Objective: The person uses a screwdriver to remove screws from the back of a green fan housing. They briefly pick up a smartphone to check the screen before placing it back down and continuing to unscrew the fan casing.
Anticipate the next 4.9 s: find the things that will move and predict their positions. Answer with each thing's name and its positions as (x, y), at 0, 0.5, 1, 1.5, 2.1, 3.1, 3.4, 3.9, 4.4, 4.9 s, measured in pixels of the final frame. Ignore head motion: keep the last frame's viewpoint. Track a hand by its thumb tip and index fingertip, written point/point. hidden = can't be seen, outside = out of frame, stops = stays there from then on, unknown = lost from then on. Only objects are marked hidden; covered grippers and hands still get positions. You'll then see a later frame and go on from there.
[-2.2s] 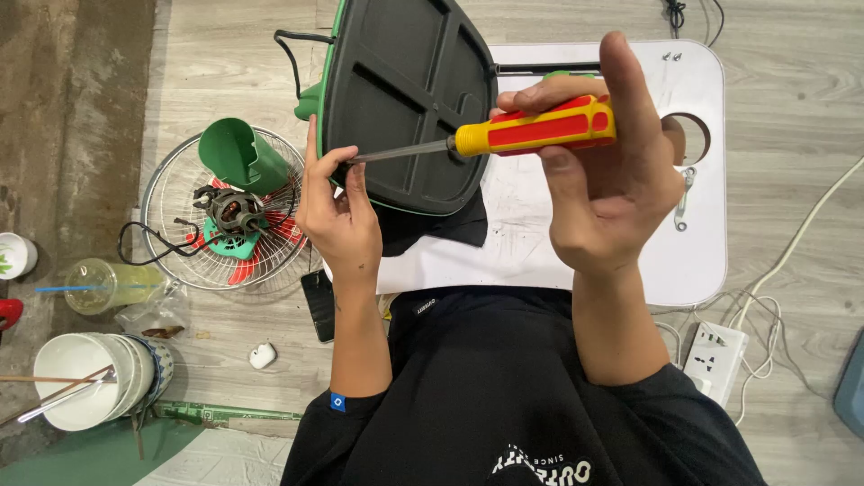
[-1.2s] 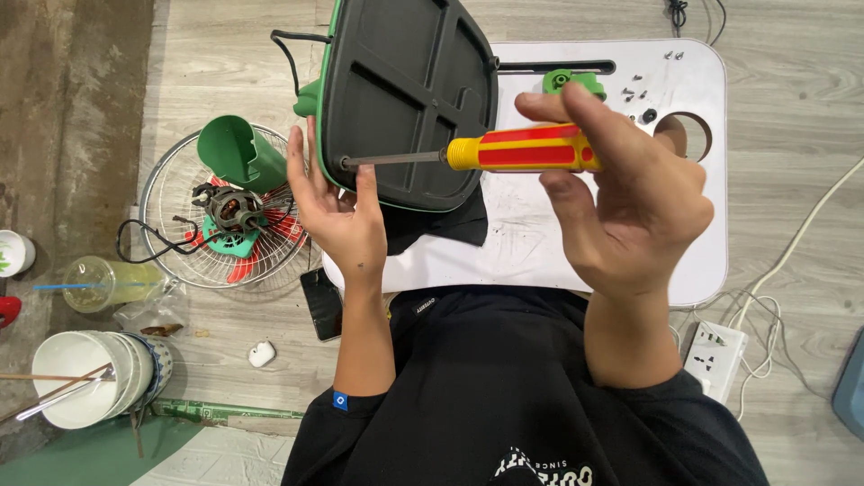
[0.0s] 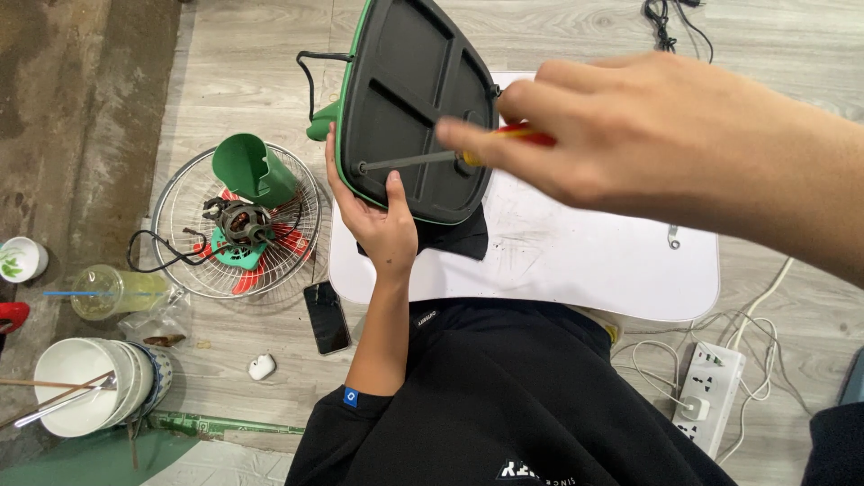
red and yellow screwdriver: (473, 155) (478, 160) (506, 138) (495, 141) (501, 152) (506, 136) (503, 141) (497, 144) (505, 147) (516, 132)
green fan base housing with black underside: (412, 111) (411, 109) (416, 106) (421, 107) (423, 100) (430, 98) (429, 100) (428, 100) (428, 97) (435, 93)
left hand: (392, 173)/(328, 137) (389, 168)/(326, 133) (401, 169)/(337, 129) (402, 167)/(343, 132) (390, 159)/(356, 123) (388, 157)/(371, 134) (387, 160)/(374, 140) (386, 162)/(373, 134) (388, 164)/(371, 136) (394, 157)/(379, 133)
right hand: (578, 134)/(458, 121) (557, 138)/(546, 155) (511, 162)/(597, 154) (530, 115)/(501, 130) (554, 199)/(599, 149) (560, 151)/(619, 69) (529, 169)/(594, 95) (515, 172)/(573, 132) (524, 165)/(597, 101) (541, 153)/(611, 78)

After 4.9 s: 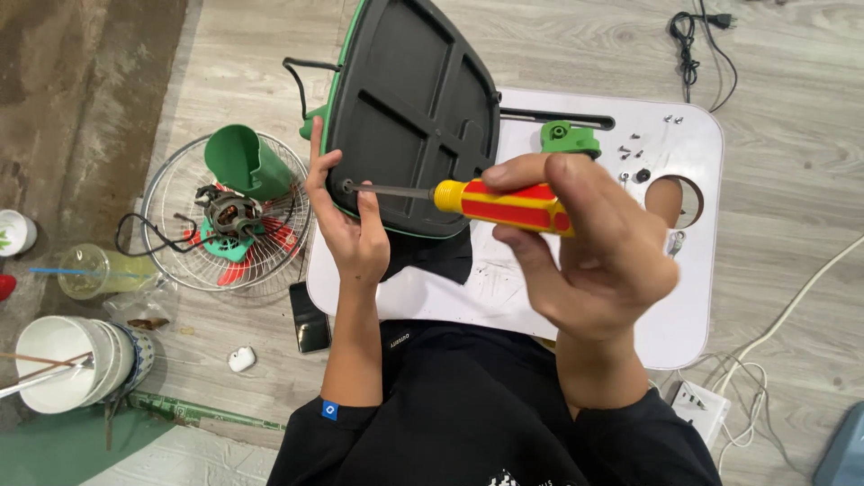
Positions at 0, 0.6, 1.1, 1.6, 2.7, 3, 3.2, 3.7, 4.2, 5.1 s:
red and yellow screwdriver: (462, 197) (460, 217) (463, 255) (443, 300) (492, 312) (492, 320) (495, 319) (501, 318) (517, 308) (516, 291)
green fan base housing with black underside: (409, 119) (401, 118) (391, 141) (376, 163) (355, 180) (353, 183) (349, 181) (356, 184) (346, 188) (339, 189)
left hand: (361, 183)/(346, 157) (351, 217)/(316, 160) (331, 178)/(301, 149) (316, 224)/(310, 187) (381, 249)/(353, 217) (386, 251)/(357, 223) (390, 253)/(364, 233) (392, 257)/(367, 264) (401, 244)/(377, 228) (399, 245)/(371, 236)
right hand: (496, 214)/(560, 161) (502, 255)/(557, 188) (486, 272)/(509, 255) (455, 314)/(444, 290) (496, 325)/(490, 300) (502, 330)/(489, 308) (509, 325)/(481, 313) (504, 348)/(480, 305) (540, 330)/(535, 308) (540, 307)/(548, 293)

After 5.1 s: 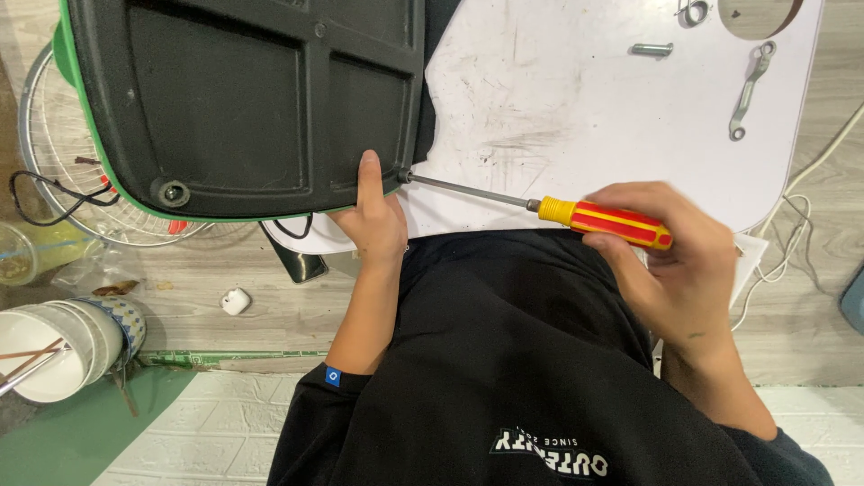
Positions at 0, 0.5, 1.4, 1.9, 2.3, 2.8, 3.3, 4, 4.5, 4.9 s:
left hand: (368, 159)/(327, 152) (367, 157)/(343, 146) (365, 158)/(337, 148) (365, 156)/(335, 142) (365, 154)/(338, 139) (365, 157)/(337, 147) (364, 154)/(348, 144) (363, 157)/(334, 149) (363, 156)/(337, 144) (363, 156)/(341, 145)
right hand: (587, 227)/(597, 205) (576, 235)/(576, 203) (585, 244)/(571, 207) (566, 243)/(585, 205) (603, 227)/(641, 200) (607, 231)/(663, 193) (599, 243)/(671, 200) (598, 240)/(676, 207) (615, 225)/(644, 161) (602, 221)/(598, 190)

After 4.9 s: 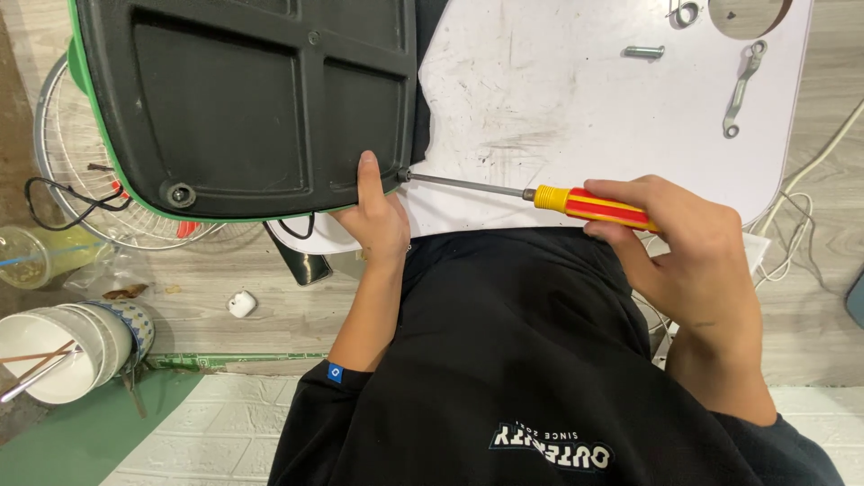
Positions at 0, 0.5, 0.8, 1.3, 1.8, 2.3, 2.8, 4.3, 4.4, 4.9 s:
red and yellow screwdriver: (543, 197) (541, 199) (541, 192) (538, 201) (538, 205) (540, 202) (535, 200) (537, 206) (536, 205) (531, 213)
right hand: (594, 217)/(590, 187) (589, 220)/(588, 181) (596, 198)/(632, 177) (594, 227)/(659, 179) (601, 235)/(667, 189) (598, 226)/(632, 196) (595, 224)/(638, 188) (597, 233)/(638, 200) (595, 233)/(639, 201) (588, 234)/(631, 228)

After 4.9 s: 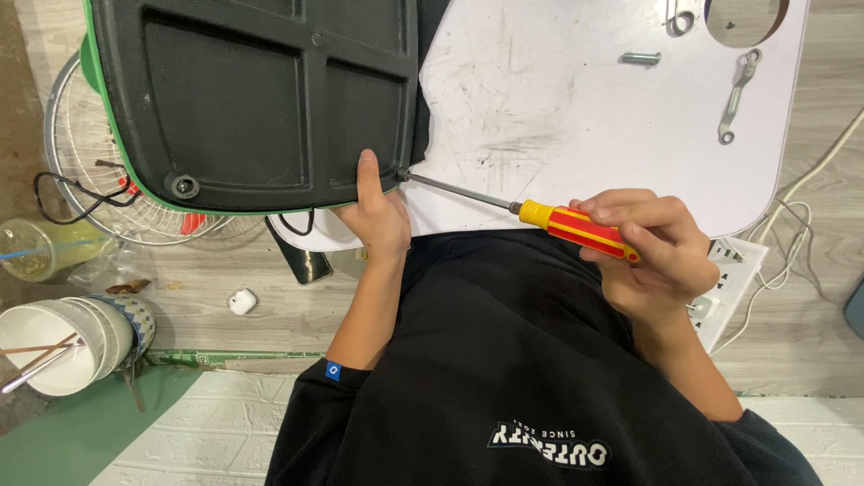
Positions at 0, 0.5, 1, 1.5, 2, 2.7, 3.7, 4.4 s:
red and yellow screwdriver: (528, 212) (571, 170) (560, 131) (531, 185) (531, 186) (527, 188) (528, 178) (506, 217)
green fan base housing with black underside: (257, 94) (258, 75) (249, 70) (254, 86) (255, 89) (251, 86) stops
left hand: (365, 158)/(334, 153) (367, 157)/(326, 143) (352, 156)/(315, 146) (354, 156)/(322, 146) (355, 156)/(325, 150) (358, 154)/(315, 145) stops
right hand: (583, 234)/(624, 227) (645, 183)/(668, 164) (623, 152)/(646, 136) (602, 195)/(620, 172) (602, 198)/(622, 176) (598, 201)/(619, 176) (601, 188)/(620, 159) (549, 266)/(599, 232)

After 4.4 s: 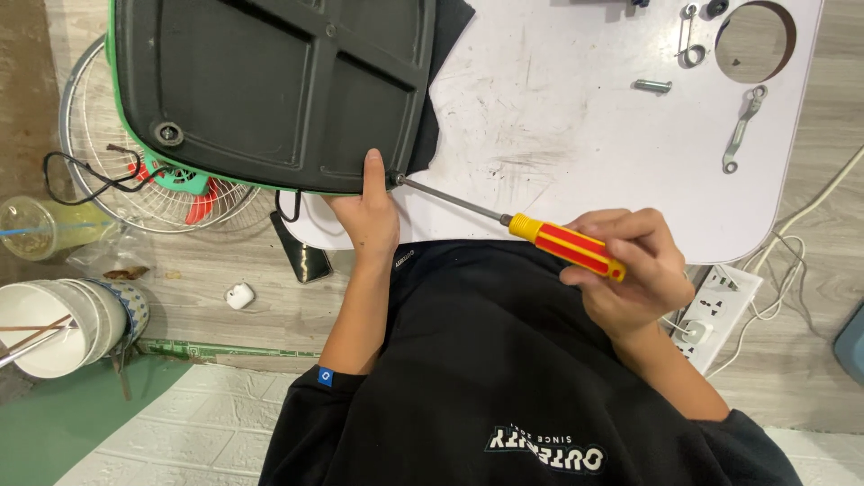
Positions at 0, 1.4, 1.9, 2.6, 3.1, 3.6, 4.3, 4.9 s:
red and yellow screwdriver: (518, 224) (508, 244) (550, 219) (626, 193) (619, 199) (631, 177) (504, 124) (503, 124)
green fan base housing with black underside: (275, 78) (288, 60) (310, 60) (391, 51) (386, 56) (389, 61) (396, 84) (427, 106)
left hand: (379, 153)/(334, 144) (374, 154)/(328, 147) (409, 158)/(365, 142) (461, 154)/(413, 125) (464, 154)/(423, 125) (461, 157)/(423, 127) (295, 250)/(305, 228) (298, 258)/(276, 249)
right hand: (557, 275)/(609, 244) (547, 278)/(575, 289) (527, 228)/(525, 201) (550, 177)/(577, 181) (540, 176)/(546, 175) (560, 162)/(554, 157) (495, 159)/(497, 172) (486, 160)/(494, 174)

